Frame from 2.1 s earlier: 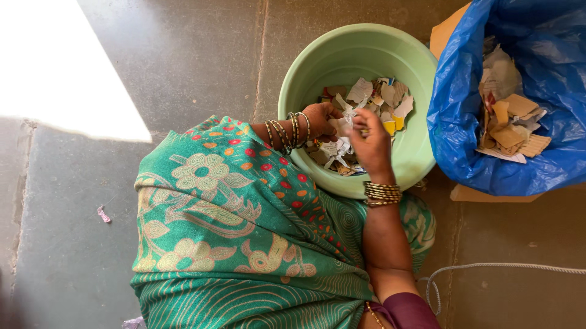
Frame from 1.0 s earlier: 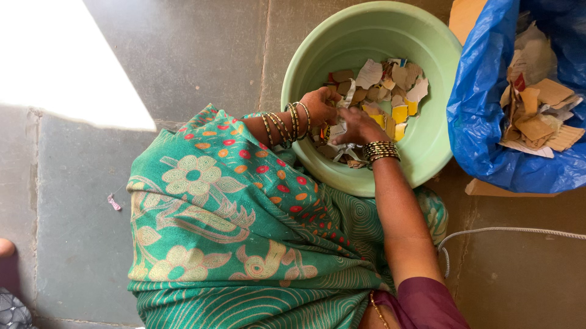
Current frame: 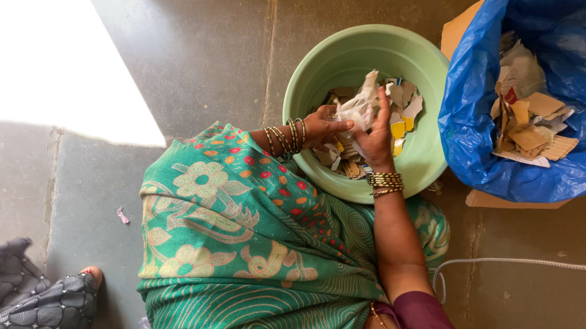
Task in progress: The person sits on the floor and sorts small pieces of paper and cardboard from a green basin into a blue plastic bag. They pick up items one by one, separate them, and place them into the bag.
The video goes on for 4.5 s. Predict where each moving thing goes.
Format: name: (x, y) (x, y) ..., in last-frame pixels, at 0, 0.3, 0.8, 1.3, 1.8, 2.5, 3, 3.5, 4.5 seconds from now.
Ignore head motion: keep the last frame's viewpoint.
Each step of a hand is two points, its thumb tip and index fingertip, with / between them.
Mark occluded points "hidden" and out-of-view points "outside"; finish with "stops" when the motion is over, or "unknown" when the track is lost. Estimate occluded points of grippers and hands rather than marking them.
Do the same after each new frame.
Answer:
crumpled white printed wrapper: (359, 108) (348, 117) (371, 120) (372, 122) (371, 107) (512, 112) stops
white card scrap with writing: hidden (326, 149) (326, 149) (326, 149) (326, 149) (326, 149) (331, 139) (350, 125) (533, 113)
left hand: (348, 125)/(333, 112) (342, 134)/(343, 117) (331, 135)/(339, 117) (338, 142)/(341, 129) (329, 124)/(332, 116) (327, 123)/(330, 112) (322, 119)/(330, 108) (329, 120)/(334, 110) (330, 127)/(332, 118)
right hand: (349, 126)/(380, 89) (350, 137)/(357, 104) (392, 115)/(394, 108) (392, 119)/(395, 110) (411, 118)/(421, 113) (405, 122)/(407, 117) (316, 151)/(322, 138) (353, 131)/(359, 125) (343, 135)/(348, 116)

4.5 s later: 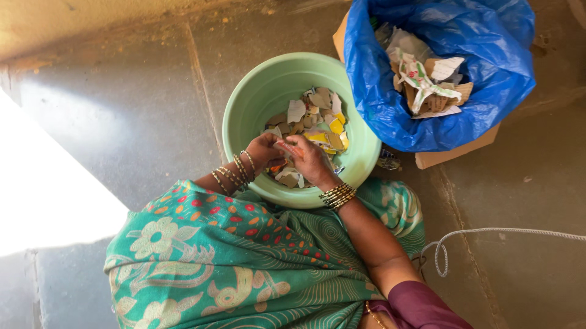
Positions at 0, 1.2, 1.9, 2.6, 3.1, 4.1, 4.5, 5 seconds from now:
handful of paper and cardboard scraps: hidden hidden hidden hidden (315, 168) (309, 121) (310, 98) (307, 104)
left hand: (284, 151)/(283, 143) (282, 172)/(281, 162) (279, 171)/(281, 162) (278, 169)/(280, 160) (280, 168)/(281, 159) (278, 162)/(277, 155) (310, 123)/(295, 113) (296, 92)/(311, 91)
right hand: (292, 154)/(289, 137) (316, 175)/(314, 134) (330, 135)/(326, 132) (315, 159)/(310, 149) (310, 173)/(307, 149) (312, 125)/(309, 105) (312, 106)/(313, 88) (309, 111)/(303, 93)

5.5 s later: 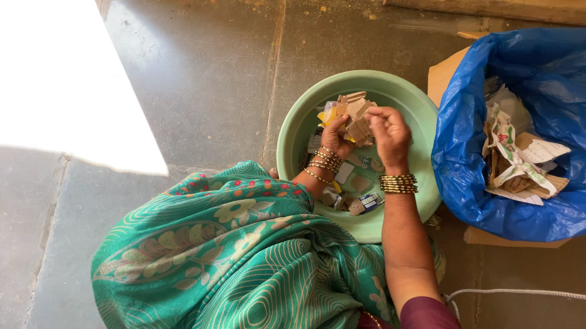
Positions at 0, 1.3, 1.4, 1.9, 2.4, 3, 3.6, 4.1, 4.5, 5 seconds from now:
handful of paper and cardboard scraps: (348, 115) (334, 117) (333, 118) (349, 122) (357, 126) (359, 127) (358, 125) (354, 125) (354, 126) (348, 120)
brown cardboard piece: hidden (358, 133) (369, 128) (561, 161) (536, 155) stops
left hand: (344, 117)/(351, 111) (336, 119)/(340, 114) (336, 119)/(340, 114) (350, 125)/(360, 119) (355, 130)/(365, 127) (344, 120)/(368, 125) (337, 119)/(367, 121) (350, 123)/(363, 120) (350, 124)/(361, 121) (344, 120)/(354, 116)
right hand: (373, 118)/(373, 109) (355, 144)/(369, 124) (367, 139)/(372, 126) (484, 144)/(510, 142) (364, 145)/(365, 128) (358, 142)/(367, 128) (355, 145)/(364, 129) (390, 134)/(395, 134) (429, 127)/(440, 119) (351, 150)/(357, 121)

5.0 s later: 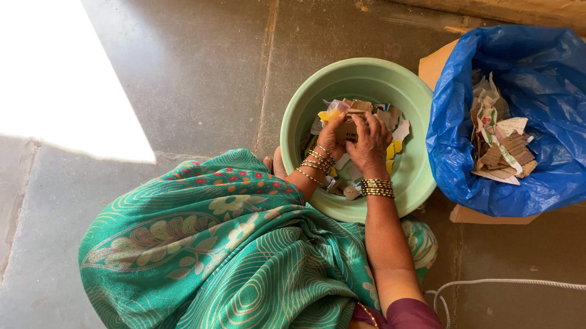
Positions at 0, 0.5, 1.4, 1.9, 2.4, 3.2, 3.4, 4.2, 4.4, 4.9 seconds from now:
handful of paper and cardboard scraps: (344, 115) (339, 112) (343, 111) (339, 116) (340, 116) (347, 125) (346, 127) (358, 138) (358, 138) (352, 126)
printed corrugated cardboard piece: (352, 124) (346, 133) (349, 120) (347, 128) (370, 129) hidden hidden hidden hidden hidden
ridged cardboard piece: hidden (348, 114) hidden hidden (345, 107) (359, 116) (358, 117) (375, 136) (375, 137) (491, 139)
translucent pink plastic scrap: (337, 107) (329, 104) (334, 104) (333, 108) (327, 109) (338, 115) (337, 117) (355, 127) (358, 124) (349, 112)
left hand: (341, 115)/(350, 112) (336, 113)/(346, 108) (339, 115)/(350, 116) (338, 118)/(349, 113) (337, 118)/(344, 113) (348, 127)/(352, 121) (346, 131)/(351, 127) (362, 144)/(369, 138) (364, 143)/(372, 140) (353, 127)/(359, 123)
right hand: (347, 144)/(355, 115) (352, 136)/(355, 129) (365, 131)/(361, 128) (346, 139)/(359, 118) (372, 133)/(382, 131) (340, 185)/(344, 178) (341, 190)/(346, 183) (372, 174)/(380, 148) (381, 158)/(384, 138) (494, 149)/(504, 140)

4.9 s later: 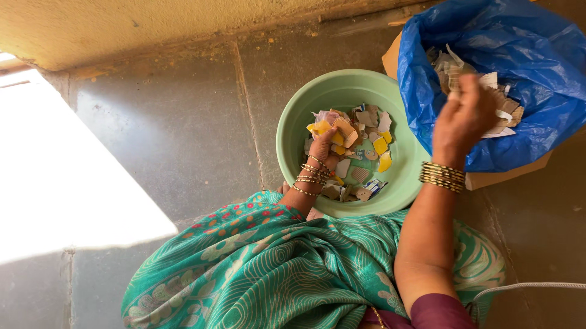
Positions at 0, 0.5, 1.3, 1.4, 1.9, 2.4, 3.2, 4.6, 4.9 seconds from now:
ridged cardboard piece: (457, 85) (488, 105) stops
small brown cardboard scrap: (345, 130) (340, 127) (350, 131) (389, 110) (442, 107) (442, 107) (442, 107) hidden hidden
orange-brown cardboard scrap: hidden hidden hidden (345, 137) (347, 135) (372, 119) (507, 115) stops
plain brown cardboard scrap: hidden hidden hidden hidden hidden (337, 133) (342, 138) (443, 104) (443, 104)
translucent pink plastic scrap: (326, 117) (321, 118) (315, 121) (317, 121) (320, 119) (314, 120) (323, 120) (331, 123) (337, 129)
left hand: (334, 128)/(339, 123) (329, 128)/(335, 121) (321, 127)/(330, 122) (321, 129)/(330, 123) (326, 130)/(335, 123) (320, 129)/(327, 123) (322, 131)/(334, 126) (334, 143)/(339, 129) (338, 152)/(342, 132)
right hand: (457, 91)/(462, 80) (341, 136)/(347, 122) (359, 132)/(361, 125) (393, 111)/(395, 109) (352, 142)/(355, 123) (386, 116)/(390, 114) (343, 148)/(342, 127) (359, 128)/(360, 119) (343, 133)/(349, 119)

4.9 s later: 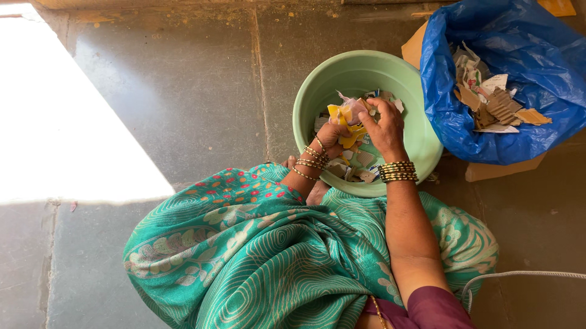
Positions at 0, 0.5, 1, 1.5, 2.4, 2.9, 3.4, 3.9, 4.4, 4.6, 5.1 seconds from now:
handful of paper and cardboard scraps: (348, 117) (352, 122) (352, 119) (347, 115) (347, 112) (350, 116) (362, 124) (356, 116) stops
tan cardboard strip: hidden hidden (371, 110) (378, 106) (478, 92) stops
translucent pink plastic scrap: (354, 110) (355, 114) (353, 109) (348, 102) (343, 99) (345, 104) (343, 104) (446, 93) (367, 130) stops
left hand: (351, 134)/(357, 115) (352, 136)/(359, 121) (349, 133)/(358, 115) (346, 129)/(353, 112) (350, 127)/(355, 105) (353, 130)/(358, 115) (352, 131)/(358, 117) (347, 125)/(350, 112) (348, 118)/(351, 109) stops
right hand: (362, 114)/(371, 101) (372, 113)/(368, 106) (396, 102)/(395, 96) (383, 108)/(388, 97) (399, 95)/(402, 90) (372, 108)/(382, 99) (384, 99)/(390, 98) (482, 99)/(499, 95) (418, 101)/(428, 91) (430, 100)/(438, 92) (373, 115)/(376, 105)

